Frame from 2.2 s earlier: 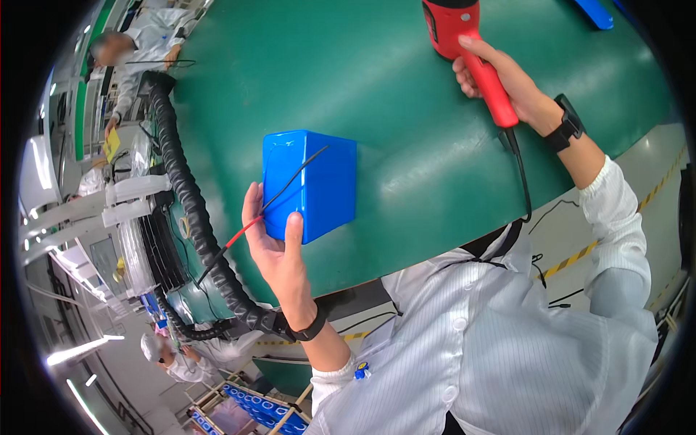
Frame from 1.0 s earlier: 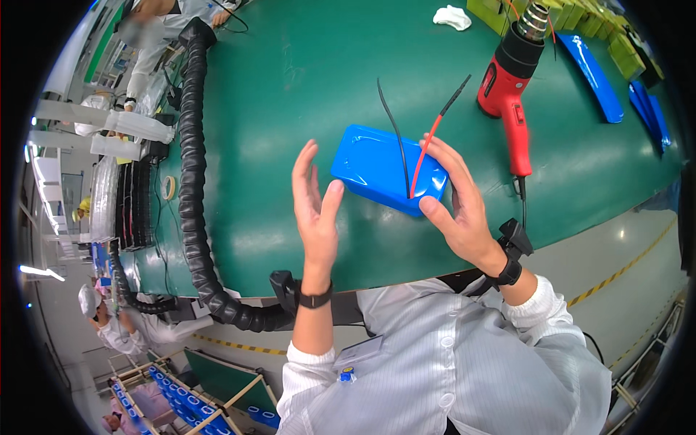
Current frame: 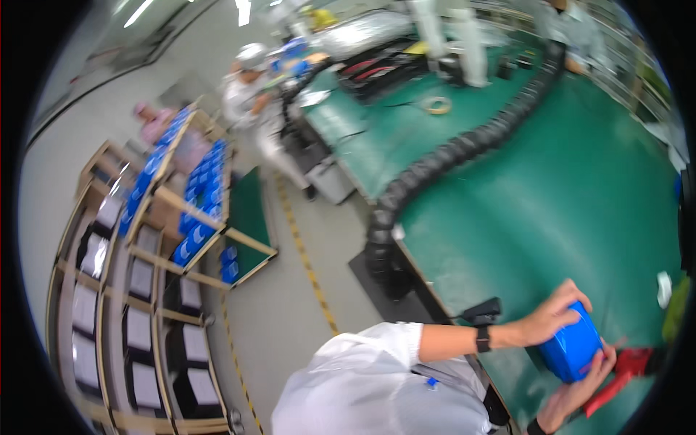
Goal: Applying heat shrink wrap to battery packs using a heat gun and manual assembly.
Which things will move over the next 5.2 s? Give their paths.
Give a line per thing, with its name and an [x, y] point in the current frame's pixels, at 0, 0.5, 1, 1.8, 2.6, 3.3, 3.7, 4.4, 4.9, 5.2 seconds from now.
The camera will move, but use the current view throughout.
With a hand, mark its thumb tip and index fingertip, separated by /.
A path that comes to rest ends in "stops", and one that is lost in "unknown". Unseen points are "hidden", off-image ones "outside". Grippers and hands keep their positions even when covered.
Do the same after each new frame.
blue wrapped battery pack: [569, 341] [564, 325] [567, 318] [579, 318] [568, 336] [542, 315] [534, 290] stops
left hand: [576, 318]/[584, 311] [554, 340]/[571, 287] [571, 265]/[574, 274] [582, 301]/[576, 275] [542, 253]/[553, 299] [530, 301]/[531, 293] [523, 278]/[523, 269] [526, 275]/[521, 261] stops
right hand: [604, 354]/[604, 344] [584, 353]/[580, 331] [592, 343]/[577, 325] [592, 350]/[600, 326] [600, 354]/[598, 323] [629, 391]/[616, 387] [632, 375]/[616, 372] unknown

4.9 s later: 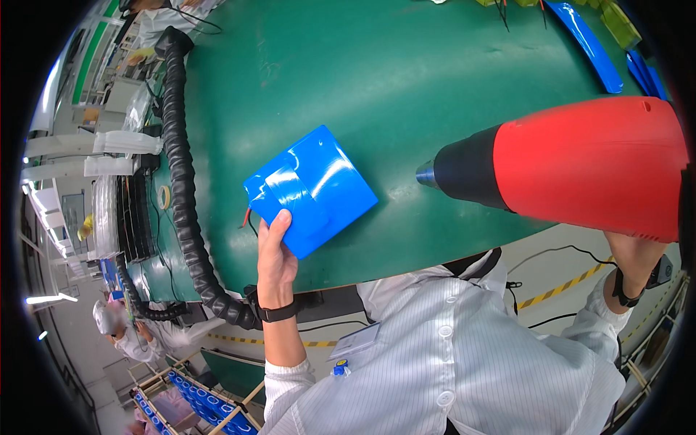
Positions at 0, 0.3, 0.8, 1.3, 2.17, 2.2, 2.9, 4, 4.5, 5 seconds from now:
red heat gun: hidden hidden hidden hidden hidden hidden hidden [566, 183] [569, 162] [612, 126]
left hand: [284, 211]/[287, 193] [282, 212]/[284, 193] [281, 211]/[284, 194] [280, 211]/[282, 194] [280, 212]/[282, 194] [280, 212]/[282, 194] [288, 210]/[288, 191] [294, 210]/[289, 189] [293, 206]/[287, 188] [299, 205]/[288, 183]

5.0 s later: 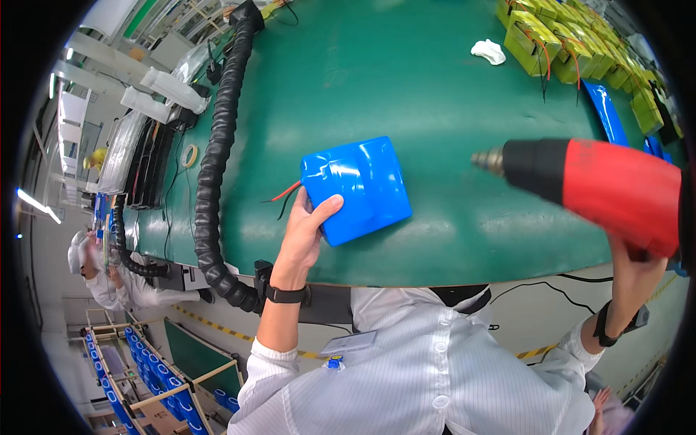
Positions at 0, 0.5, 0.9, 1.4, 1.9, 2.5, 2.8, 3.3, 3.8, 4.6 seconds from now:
blue wrapped battery pack: [356, 190] [347, 176] [338, 171] [340, 156] [338, 155] [345, 156] [356, 158] [362, 159] [346, 158] [356, 163]
red heat gun: [609, 190] [605, 171] [597, 168] [598, 186] [593, 190] [571, 166] stops
left hand: [339, 198]/[327, 179] [336, 181]/[317, 161] [335, 174]/[310, 147] [332, 142]/[315, 126] [326, 138]/[313, 121] [336, 147]/[322, 114] [351, 175]/[346, 117] [349, 192]/[352, 124] [346, 197]/[300, 125] [352, 206]/[311, 137]
right hand: [614, 226]/[638, 207] [610, 190]/[587, 194] [599, 185]/[577, 190] [597, 203]/[579, 208] [588, 208]/[572, 214] [574, 179]/[558, 186] [572, 177]/[555, 186] [574, 186]/[556, 194] [416, 196]/[423, 156] [398, 191]/[391, 143]

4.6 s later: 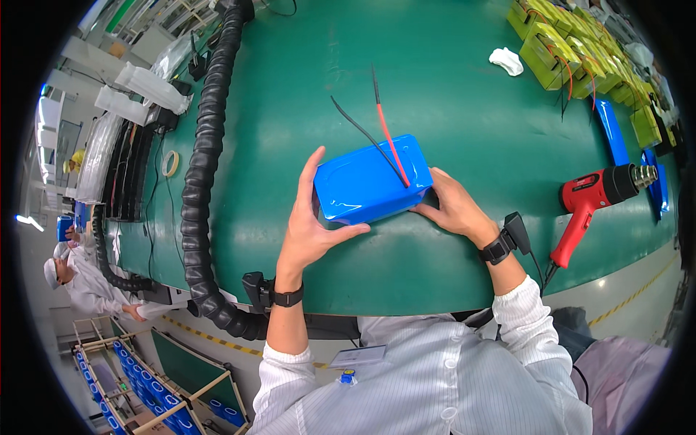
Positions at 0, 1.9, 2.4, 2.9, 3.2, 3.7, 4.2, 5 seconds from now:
blue wrapped battery pack: [372, 181] [410, 165] [408, 167] [409, 168] [409, 169] [403, 151] [354, 71] [316, 41]
left hand: [370, 231]/[321, 150] [391, 201]/[383, 165] [380, 207]/[373, 170] [381, 184]/[358, 122] [381, 196]/[359, 128] [376, 147]/[366, 124] [345, 148]/[325, 140] [352, 147]/[335, 137]
right hand: [415, 209]/[409, 157] [425, 211]/[451, 158] [432, 209]/[443, 161] [428, 197]/[459, 133] [423, 199]/[456, 140] [393, 211]/[443, 159] [353, 115]/[384, 69] [343, 104]/[343, 101]

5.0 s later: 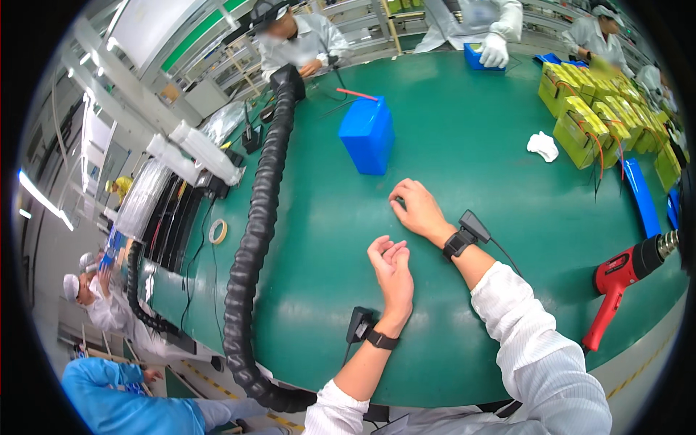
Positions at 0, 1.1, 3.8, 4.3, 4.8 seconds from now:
yellow battery pack: [580, 133] [580, 133] hidden [543, 205] [497, 257]
left hand: [402, 249]/[386, 237] [400, 233]/[380, 221] [430, 237]/[414, 220] [429, 253]/[412, 227] [479, 310]/[473, 260]
right hand: [394, 203]/[394, 200] [577, 326]/[598, 323] unknown

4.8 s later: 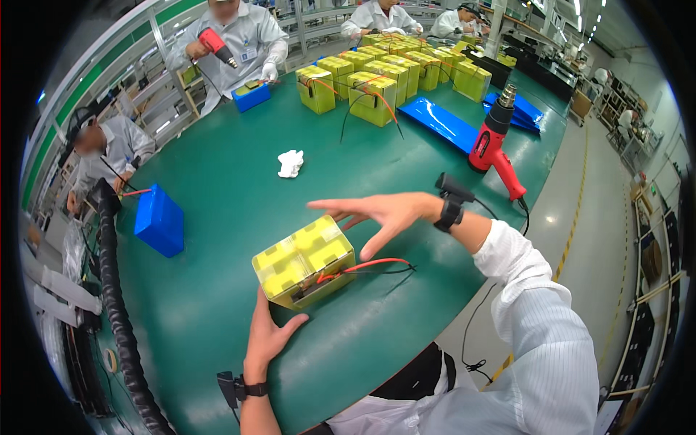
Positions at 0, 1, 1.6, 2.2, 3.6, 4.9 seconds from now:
yellow battery pack: [304, 262] [300, 265] [306, 279] [284, 320] [306, 357] [378, 318]
blue heat shrink sleeve: [440, 123] [423, 149] [425, 206] [425, 206] [425, 206] [358, 199]
left hand: [306, 316]/[272, 278] [313, 304]/[272, 265] [326, 281]/[259, 257] [263, 294]/[243, 289] [296, 268]/[298, 259] [274, 263]/[279, 254]
right hand: [360, 258]/[315, 215] [447, 176]/[452, 172] [352, 267]/[338, 234] [306, 276]/[310, 260] [307, 276]/[295, 263] [414, 248]/[412, 233]

